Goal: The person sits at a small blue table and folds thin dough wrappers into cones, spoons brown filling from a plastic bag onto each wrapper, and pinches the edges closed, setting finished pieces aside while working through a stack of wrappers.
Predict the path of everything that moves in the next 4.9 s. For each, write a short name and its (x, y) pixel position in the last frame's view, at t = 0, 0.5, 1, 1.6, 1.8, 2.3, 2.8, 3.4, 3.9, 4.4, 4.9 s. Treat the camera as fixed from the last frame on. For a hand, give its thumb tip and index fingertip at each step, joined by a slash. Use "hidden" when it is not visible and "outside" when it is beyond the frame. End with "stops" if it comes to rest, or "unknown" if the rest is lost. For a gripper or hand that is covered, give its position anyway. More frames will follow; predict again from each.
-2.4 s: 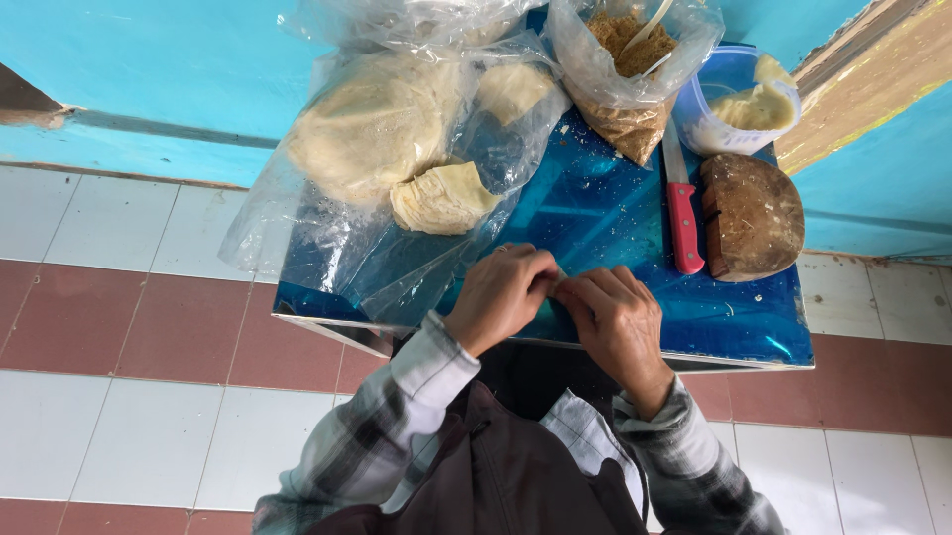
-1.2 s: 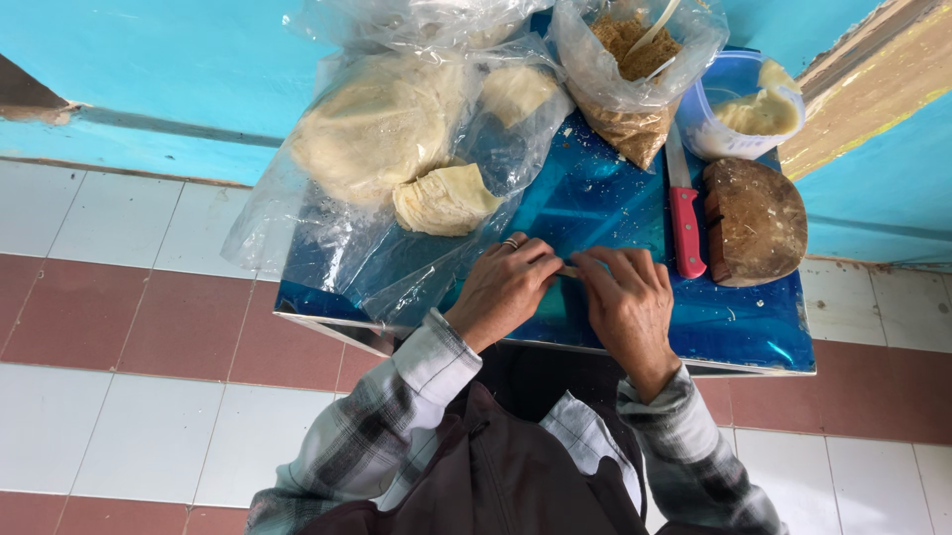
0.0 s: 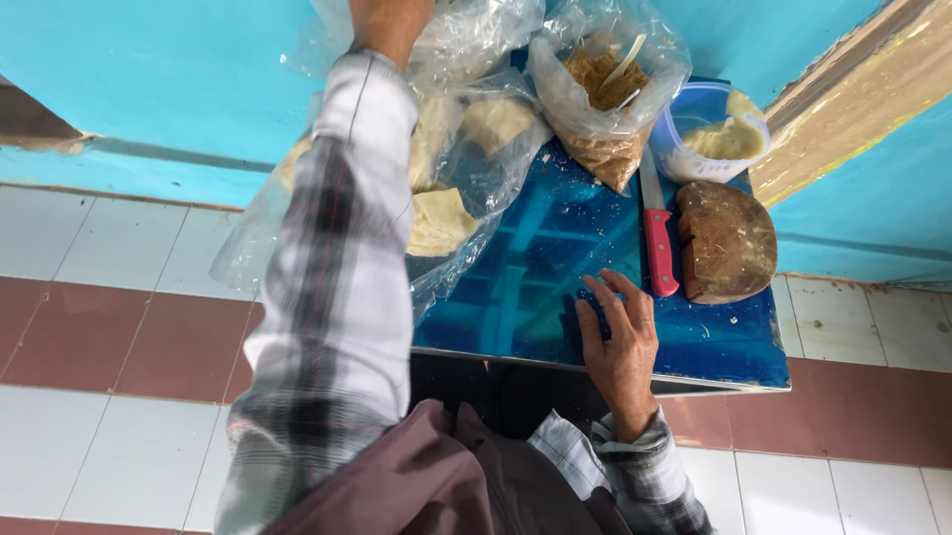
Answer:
thin dough wrapper: hidden hidden hidden (450, 200) (449, 204) (459, 184) (559, 223) (546, 309) stops
right hand: (581, 303)/(589, 278) (570, 307)/(575, 290) (562, 302)/(564, 284) (463, 207)/(466, 195) (464, 209)/(465, 197) (480, 187)/(474, 187) (566, 228)/(561, 215) (672, 213)/(676, 188) (706, 173)/(706, 145) (582, 313)/(536, 284) (577, 311)/(536, 290)

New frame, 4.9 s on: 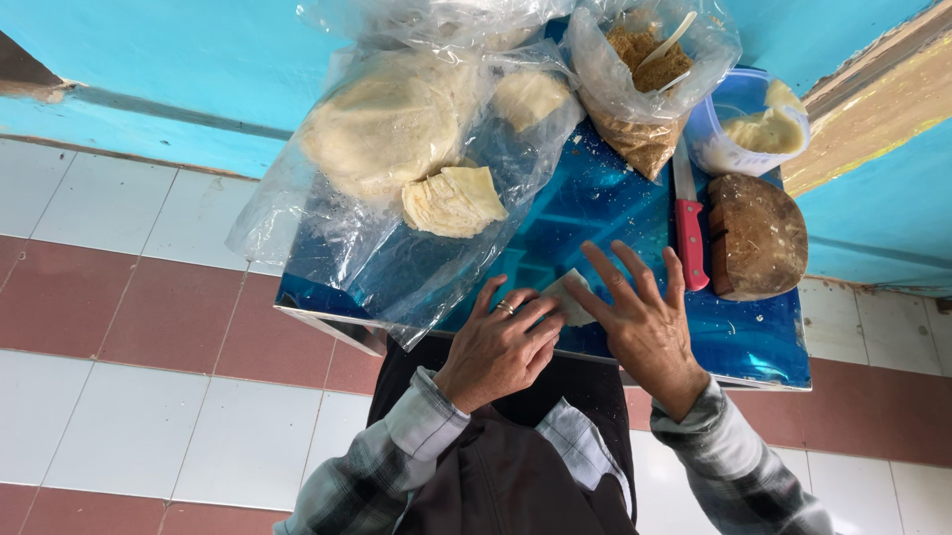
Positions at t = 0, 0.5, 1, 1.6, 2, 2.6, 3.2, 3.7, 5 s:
small white plastic spoon: (672, 83) (672, 83) (672, 83) (645, 74) (654, 70) (651, 69) (663, 65) (654, 67) (635, 231)
left hand: (552, 339)/(559, 319) (552, 338)/(560, 320) (553, 343)/(561, 331) (541, 299)/(536, 282) (553, 297)/(542, 297) (549, 295)/(541, 298) stops
right hand: (611, 302)/(572, 279) (634, 311)/(588, 288) (693, 186)/(693, 165) (664, 62)/(645, 63) (674, 55)/(669, 43) (668, 58)/(665, 62) (699, 50)/(692, 58) (678, 50)/(672, 57) (683, 226)/(670, 229)

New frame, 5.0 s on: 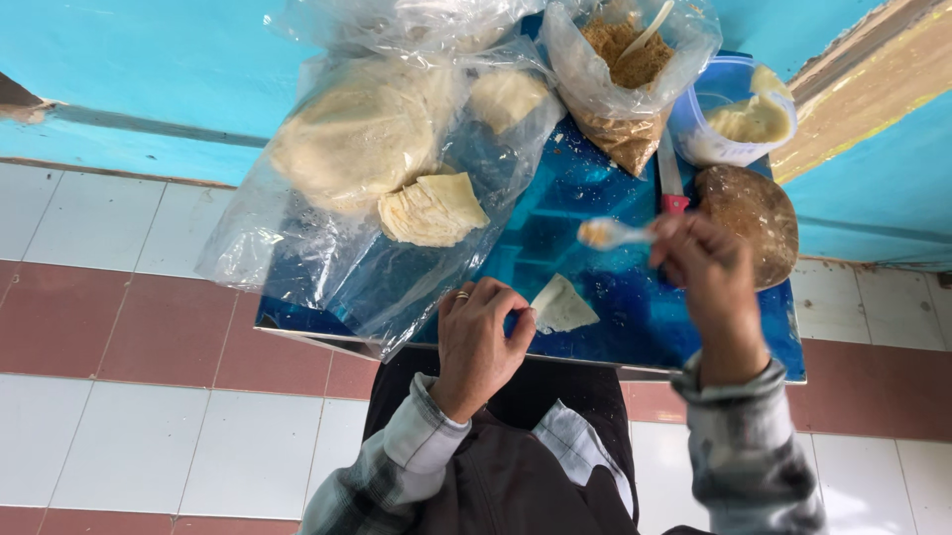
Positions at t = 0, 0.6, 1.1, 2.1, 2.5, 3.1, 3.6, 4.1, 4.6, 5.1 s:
small white plastic spoon: (620, 233) (578, 314) (609, 290) (658, 68) (665, 64) (618, 77) (656, 62) (640, 56) (661, 70) (598, 301)
right hand: (670, 227)/(656, 229) (617, 317)/(611, 310) (664, 292)/(654, 293) (699, 59)/(690, 64) (709, 55)/(700, 62) (632, 56)/(627, 59) (695, 55)/(686, 57) (676, 40)/(667, 45) (710, 76)/(696, 82) (638, 302)/(632, 295)

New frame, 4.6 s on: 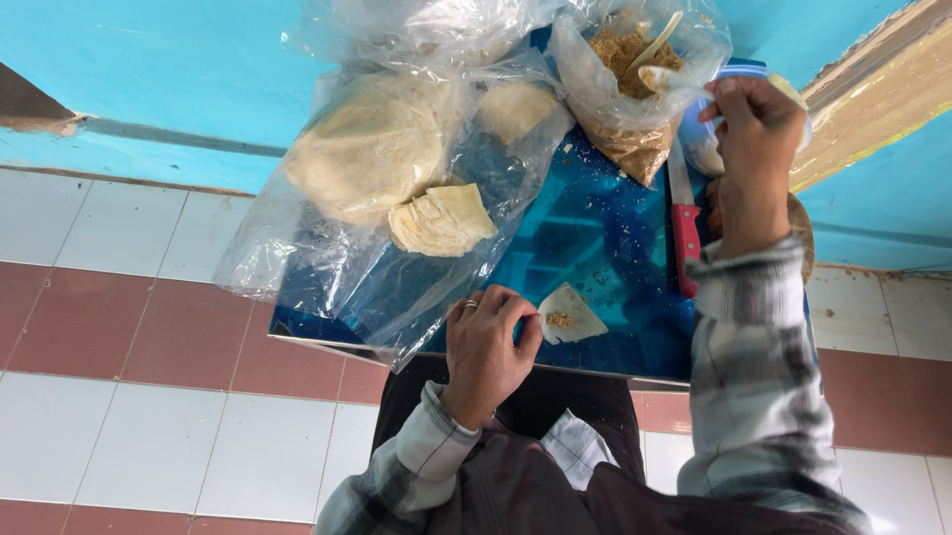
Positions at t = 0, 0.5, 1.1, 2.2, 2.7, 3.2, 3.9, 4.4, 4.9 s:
small white plastic spoon: (674, 82) (609, 315) (601, 331) (652, 96) stops
left hand: (537, 319)/(528, 318) (535, 320)/(527, 321) (538, 322)/(528, 323) (546, 324)/(536, 326) (548, 334)/(542, 327) (556, 340)/(549, 317) (547, 317)/(540, 317) (547, 340)/(558, 324) (548, 337)/(559, 310)
right hand: (726, 86)/(712, 92) (652, 315)/(646, 307) (640, 350)/(634, 341) (605, 331)/(615, 320) (593, 333)/(606, 328) (575, 332)/(584, 317) (577, 338)/(573, 325) stops

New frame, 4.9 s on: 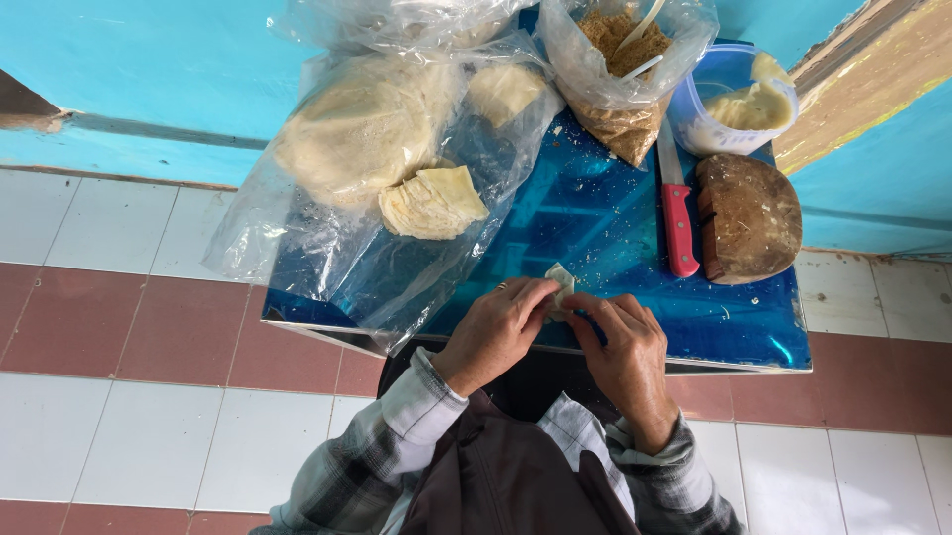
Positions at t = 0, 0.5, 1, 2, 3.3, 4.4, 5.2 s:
thin dough wrapper: (558, 290) (560, 287) (559, 282) (559, 280) (564, 265) hidden hidden
left hand: (545, 313)/(555, 285) (549, 304)/(560, 273) (553, 290)/(552, 264) (553, 281)/(549, 270) (553, 270)/(555, 260) (535, 246)/(545, 230) (451, 249)/(447, 206)
right hand: (569, 319)/(572, 300) (565, 313)/(559, 294) (564, 299)/(566, 284) (565, 288)/(567, 277) (583, 275)/(571, 254) unknown

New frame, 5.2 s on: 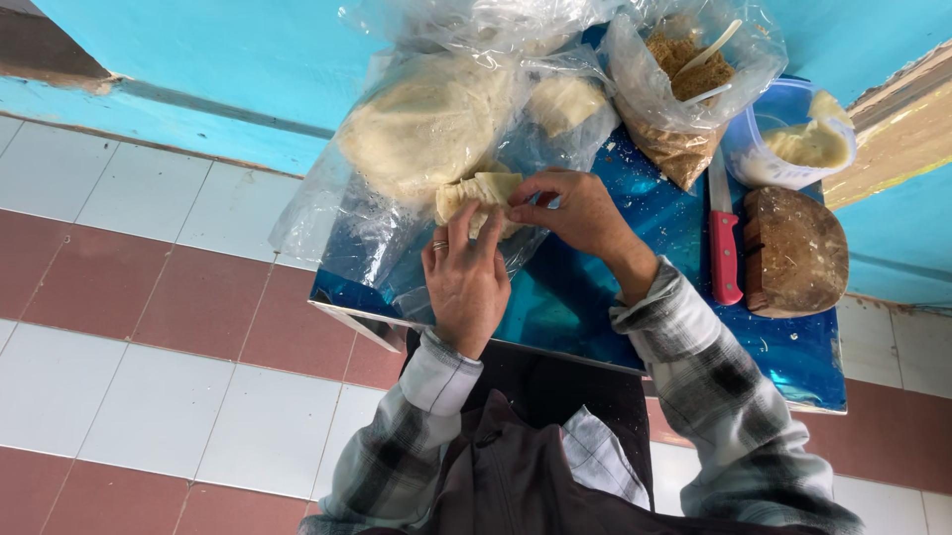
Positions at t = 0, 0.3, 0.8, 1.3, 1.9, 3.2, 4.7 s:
thin dough wrapper: (498, 190) (505, 195) (579, 185) (585, 316) (590, 323) stops
left hand: (495, 252)/(499, 209) (494, 253)/(495, 211) (490, 246)/(491, 215) (565, 350)/(577, 327) (568, 357)/(573, 336) (568, 357)/(575, 336) (557, 345)/(563, 332)
right hand: (515, 214)/(515, 202) (523, 193)/(520, 192) (608, 174)/(601, 174) (620, 357)/(598, 330) (635, 325)/(648, 288) (623, 349)/(627, 278) (755, 104)/(753, 76)

